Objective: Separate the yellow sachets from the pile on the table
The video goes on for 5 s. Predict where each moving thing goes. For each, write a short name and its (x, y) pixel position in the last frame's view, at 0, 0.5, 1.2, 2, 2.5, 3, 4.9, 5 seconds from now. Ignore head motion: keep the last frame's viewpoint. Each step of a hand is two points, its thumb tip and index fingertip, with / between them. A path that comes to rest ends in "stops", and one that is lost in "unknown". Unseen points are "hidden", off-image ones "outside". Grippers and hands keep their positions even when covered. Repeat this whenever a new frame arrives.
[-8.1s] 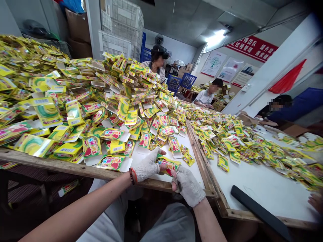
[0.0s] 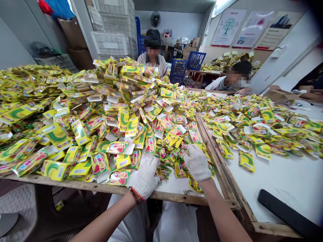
yellow-green printed carton: (117, 147) (117, 147) (117, 147) (117, 147) (117, 147) (117, 147) (167, 175) (166, 175)
small stack of yellow sachets: hidden hidden hidden (167, 174) (169, 178) (181, 172) hidden (184, 176)
left hand: (161, 175)/(160, 163) (157, 170)/(155, 172) (168, 161)/(170, 159) (165, 168)/(160, 177) (168, 179)/(163, 185) (161, 167)/(158, 170) (164, 182)/(166, 166) (161, 182)/(164, 168)
right hand: (184, 150)/(183, 147) (173, 142)/(175, 140) (188, 164)/(185, 161) (171, 172)/(170, 175) (171, 180)/(169, 179) (180, 174)/(184, 177) unknown

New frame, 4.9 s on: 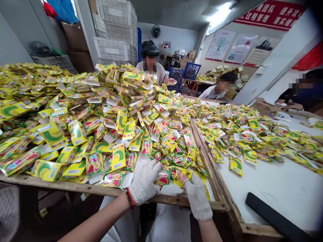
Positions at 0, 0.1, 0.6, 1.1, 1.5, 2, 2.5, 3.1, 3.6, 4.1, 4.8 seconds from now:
yellow-green printed carton: (119, 157) (119, 157) (119, 157) (119, 157) (119, 157) (119, 157) (119, 157) (119, 157) (119, 154) (148, 180) (162, 179)
small stack of yellow sachets: hidden hidden hidden hidden hidden hidden (165, 172) (163, 174) (165, 174) (163, 180) (174, 179)
left hand: (159, 183)/(162, 168) (157, 183)/(160, 169) (160, 186)/(164, 172) (160, 188)/(165, 173) (163, 180)/(160, 175) (148, 173)/(148, 172) (150, 172)/(152, 166) (161, 173)/(158, 173) (124, 156)/(116, 147) (143, 176)/(147, 167) (158, 185)/(161, 167)

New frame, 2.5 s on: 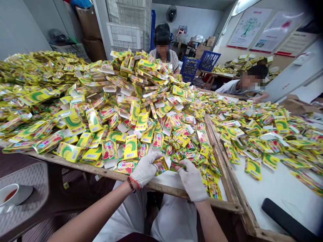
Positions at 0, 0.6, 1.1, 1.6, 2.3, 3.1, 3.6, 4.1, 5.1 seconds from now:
yellow-green printed carton: (131, 147) (131, 147) (131, 144) (160, 173) (173, 173) (176, 171) (178, 174) hidden hidden
small stack of yellow sachets: (176, 166) (174, 169) (176, 169) (175, 174) (186, 175) hidden hidden hidden hidden
left hand: (162, 164)/(164, 159) (174, 168)/(170, 167) (137, 147)/(129, 137) (156, 168)/(159, 160) (168, 178)/(172, 161) (168, 178)/(172, 162) (179, 179)/(179, 163) (176, 145)/(177, 144) (186, 154)/(187, 150)
right hand: (177, 167)/(177, 165) (177, 167)/(179, 164) (178, 165)/(178, 164) (176, 170)/(175, 168) (188, 169)/(189, 168) (184, 172)/(184, 170) (183, 174)/(186, 176) unknown

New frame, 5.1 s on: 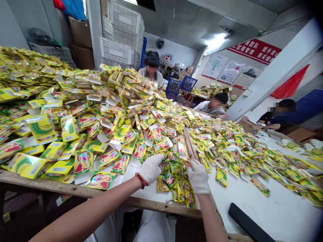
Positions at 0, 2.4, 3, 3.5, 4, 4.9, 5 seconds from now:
yellow-green printed carton: hidden (153, 188) (158, 187) (160, 184) (158, 184) (171, 180) (209, 165)
small stack of yellow sachets: (177, 165) (166, 182) hidden hidden hidden hidden hidden
left hand: (166, 165)/(167, 161) (147, 190)/(159, 172) (152, 195)/(158, 179) (154, 192)/(157, 178) (150, 191)/(156, 175) (155, 180)/(152, 173) (152, 170)/(150, 167)
right hand: (187, 165)/(186, 163) (161, 180)/(163, 176) (168, 174)/(165, 174) (170, 174)/(168, 174) (165, 187)/(163, 183) (181, 182)/(182, 187) (202, 179)/(200, 178)

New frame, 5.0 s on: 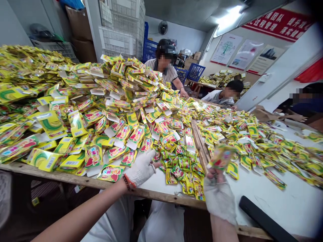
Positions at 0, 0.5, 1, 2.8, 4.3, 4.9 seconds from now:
yellow-green printed carton: hidden hidden hidden (154, 166) (162, 178) (165, 182)
small stack of yellow sachets: hidden (184, 163) (174, 163) (170, 171) (172, 177) hidden
left hand: (160, 164)/(158, 161) (170, 147)/(172, 141) (168, 161)/(166, 160) (151, 159)/(158, 157) (155, 185)/(159, 174) (153, 187)/(163, 173)
right hand: (213, 173)/(210, 172) (184, 163)/(187, 159) (175, 165)/(174, 167) (172, 170)/(170, 164) (173, 173)/(171, 170) (167, 184)/(161, 186)

